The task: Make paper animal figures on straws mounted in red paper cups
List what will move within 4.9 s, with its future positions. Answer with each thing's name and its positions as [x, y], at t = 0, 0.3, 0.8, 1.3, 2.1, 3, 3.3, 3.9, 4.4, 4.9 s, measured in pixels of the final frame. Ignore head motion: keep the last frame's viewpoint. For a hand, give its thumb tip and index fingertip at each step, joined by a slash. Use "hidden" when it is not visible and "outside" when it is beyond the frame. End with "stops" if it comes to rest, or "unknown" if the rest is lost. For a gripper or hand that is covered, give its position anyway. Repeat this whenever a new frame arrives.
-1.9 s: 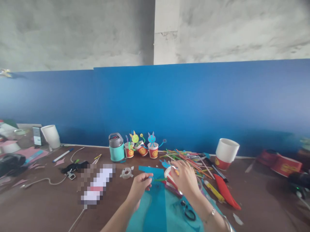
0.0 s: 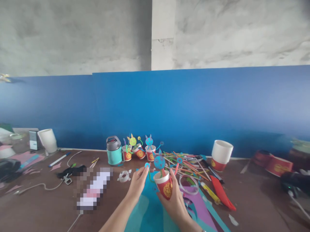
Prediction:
red paper cup with blue animal figure on straws: [164, 184] [165, 184] [162, 186] [160, 188] [157, 192] [154, 201] [153, 200] [153, 187] [154, 187] [157, 195]
left hand: [149, 167]/[153, 172] [149, 168]/[150, 165] [150, 169]/[151, 174] [149, 168]/[149, 178] [147, 170]/[147, 177] [148, 170]/[149, 177] [149, 171]/[149, 178] [151, 175]/[147, 162] [157, 182]/[151, 167] [150, 172]/[151, 168]
right hand: [162, 190]/[170, 170] [163, 189]/[172, 169] [162, 192]/[169, 171] [160, 195]/[166, 172] [167, 164]/[167, 168] [160, 170]/[157, 172] [160, 171]/[158, 174] [164, 165]/[162, 168] [164, 163]/[162, 166] [156, 169]/[154, 166]

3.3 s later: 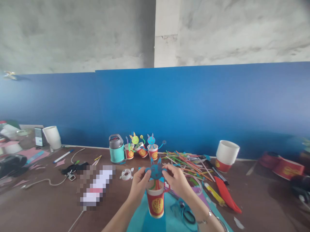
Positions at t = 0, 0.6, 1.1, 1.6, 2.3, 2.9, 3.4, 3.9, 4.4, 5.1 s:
red paper cup with blue animal figure on straws: [156, 200] [156, 186] [157, 186] [160, 194] [157, 183] [157, 180] [155, 180] [155, 183] [157, 201] [156, 202]
left hand: [151, 170]/[151, 177] [154, 174]/[149, 160] [160, 182]/[153, 166] [153, 171]/[154, 168] [151, 169]/[150, 165] [149, 172]/[150, 163] [148, 168]/[148, 167] [148, 167]/[149, 166] [152, 170]/[153, 170] [152, 172]/[148, 172]
right hand: [163, 171]/[161, 173] [167, 165]/[165, 167] [166, 163]/[165, 166] [159, 168]/[157, 165] [151, 187]/[150, 172] [153, 179]/[151, 173] [151, 183]/[153, 174] unknown

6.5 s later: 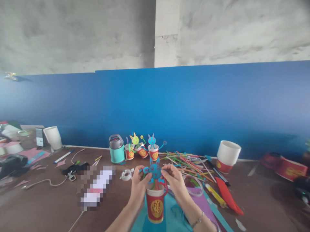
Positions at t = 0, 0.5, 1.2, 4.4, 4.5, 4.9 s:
red paper cup with blue animal figure on straws: [155, 205] [154, 202] [155, 180] [142, 156] stops
left hand: [151, 173]/[146, 171] [151, 172]/[144, 163] [158, 178]/[149, 166] [146, 159]/[140, 157] stops
right hand: [161, 169]/[163, 170] [159, 172]/[159, 164] [165, 166]/[172, 155] [164, 171]/[162, 167] stops

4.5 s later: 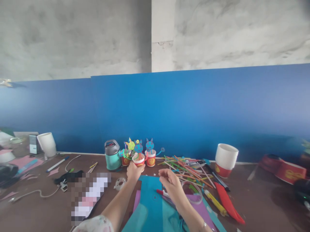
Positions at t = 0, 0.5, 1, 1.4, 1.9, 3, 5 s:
empty red paper cup: hidden hidden hidden hidden hidden [226, 154] [215, 129]
left hand: [143, 165]/[137, 163] [144, 167]/[136, 165] [149, 186]/[147, 172] outside/[163, 200] [158, 221]/[164, 202] [162, 224]/[167, 210] [141, 187]/[143, 177]
right hand: [161, 178]/[159, 174] [161, 177]/[159, 174] [169, 169]/[167, 166] [175, 180]/[173, 180] [178, 202]/[167, 194] [184, 192]/[182, 191] [218, 136]/[216, 137]

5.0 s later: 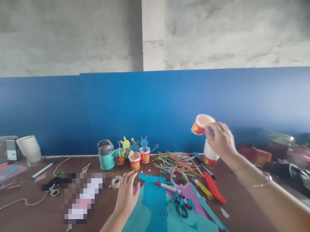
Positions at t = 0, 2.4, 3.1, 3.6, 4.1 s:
empty red paper cup: [202, 124] [145, 179] stops
blue paper scrap: [185, 202] [179, 181] [181, 179] hidden hidden
left hand: [137, 183]/[138, 174] [152, 183]/[146, 178] stops
right hand: [205, 130]/[204, 131] [183, 178]/[181, 174] [185, 178]/[181, 172] [182, 193]/[176, 190] [181, 178]/[179, 178]

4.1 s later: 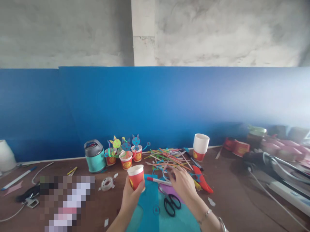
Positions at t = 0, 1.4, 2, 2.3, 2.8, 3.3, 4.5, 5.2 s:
black-handled scissors: [170, 202] [171, 186] [161, 186] [158, 188] [157, 188] [157, 187] [157, 187] [154, 194]
left hand: [143, 179]/[138, 177] [140, 179]/[138, 174] [144, 180]/[135, 171] [142, 179]/[134, 169] [142, 181]/[138, 176] [142, 181]/[139, 183] [140, 180]/[141, 180] [140, 179]/[140, 179]
right hand: [172, 173]/[170, 173] [167, 188]/[163, 186] [158, 186]/[151, 177] [160, 189]/[150, 180] [157, 189]/[150, 183] [158, 190]/[150, 185] [156, 188]/[151, 188] [155, 189]/[148, 181]

